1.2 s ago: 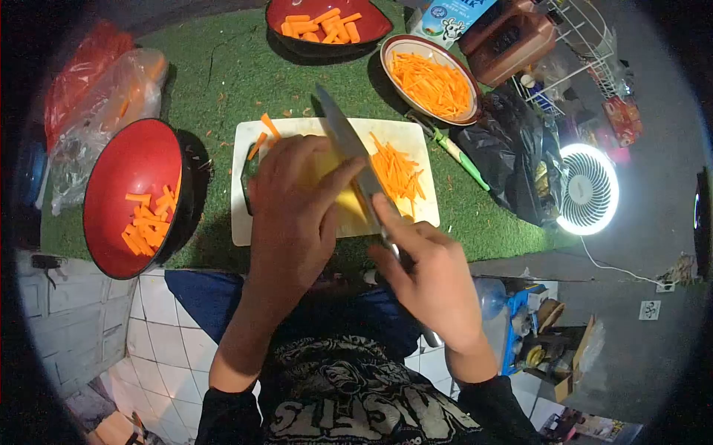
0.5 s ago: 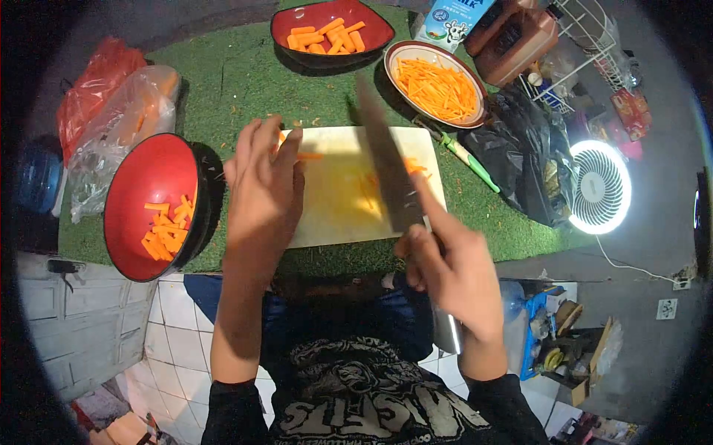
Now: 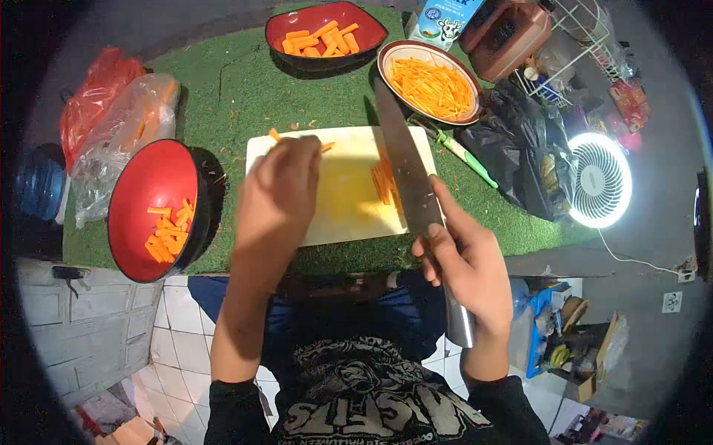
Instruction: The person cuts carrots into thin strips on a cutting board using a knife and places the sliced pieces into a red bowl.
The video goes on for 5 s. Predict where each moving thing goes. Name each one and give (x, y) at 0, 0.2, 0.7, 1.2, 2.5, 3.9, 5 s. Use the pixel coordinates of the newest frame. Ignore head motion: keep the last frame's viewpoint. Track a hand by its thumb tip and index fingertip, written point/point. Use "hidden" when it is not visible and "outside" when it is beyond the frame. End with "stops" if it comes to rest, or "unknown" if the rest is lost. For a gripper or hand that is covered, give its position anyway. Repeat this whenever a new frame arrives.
large steel kitchen knife: (423, 211) (412, 212) (387, 209) (362, 202) (352, 202) (368, 225) (438, 208)
flat carrot slice: (324, 148) (329, 158) (342, 184) (344, 185) (342, 184) hidden hidden
left hand: (310, 168)/(310, 159) (348, 196)/(343, 180) (340, 210)/(335, 182) (346, 210)/(338, 183) (338, 204)/(334, 189) (352, 213)/(364, 181) (362, 171)/(352, 168)
right hand: (432, 234)/(429, 186) (423, 235)/(421, 186) (392, 235)/(395, 177) (374, 233)/(372, 166) (355, 223)/(356, 160) (375, 274)/(352, 227) (436, 260)/(438, 207)

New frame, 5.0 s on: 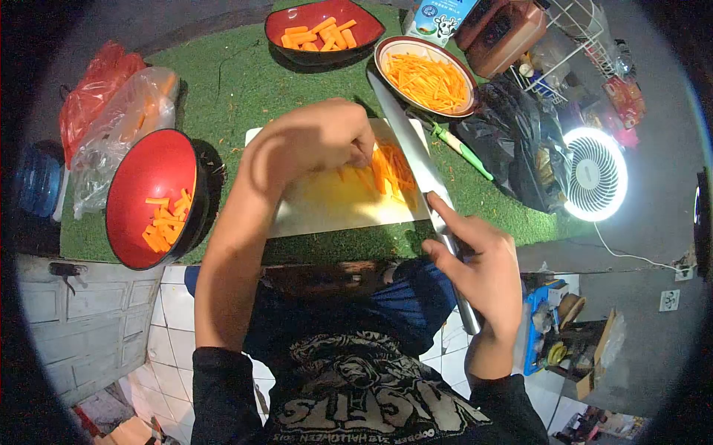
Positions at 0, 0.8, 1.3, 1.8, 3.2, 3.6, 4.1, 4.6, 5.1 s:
large steel kitchen knife: (433, 196) (389, 201) (388, 209) (369, 198) (395, 209) (398, 205) (429, 201) (417, 196) (388, 196)
small carrot sliver: hidden (357, 205) (355, 205) (354, 204) (375, 217) (300, 153) hidden hidden hidden
left hand: (359, 161)/(349, 158) (357, 200)/(347, 181) (362, 196)/(350, 175) (358, 194)/(352, 179) (367, 203)/(381, 173) (297, 168)/(297, 154) (347, 164)/(353, 151) (331, 182)/(345, 160) (352, 191)/(343, 171)
right hand: (432, 247)/(433, 194) (403, 234)/(389, 169) (398, 243)/(396, 181) (380, 232)/(370, 163) (393, 263)/(382, 219) (405, 242)/(405, 177) (440, 230)/(437, 179) (429, 226)/(426, 175) (392, 219)/(395, 171)

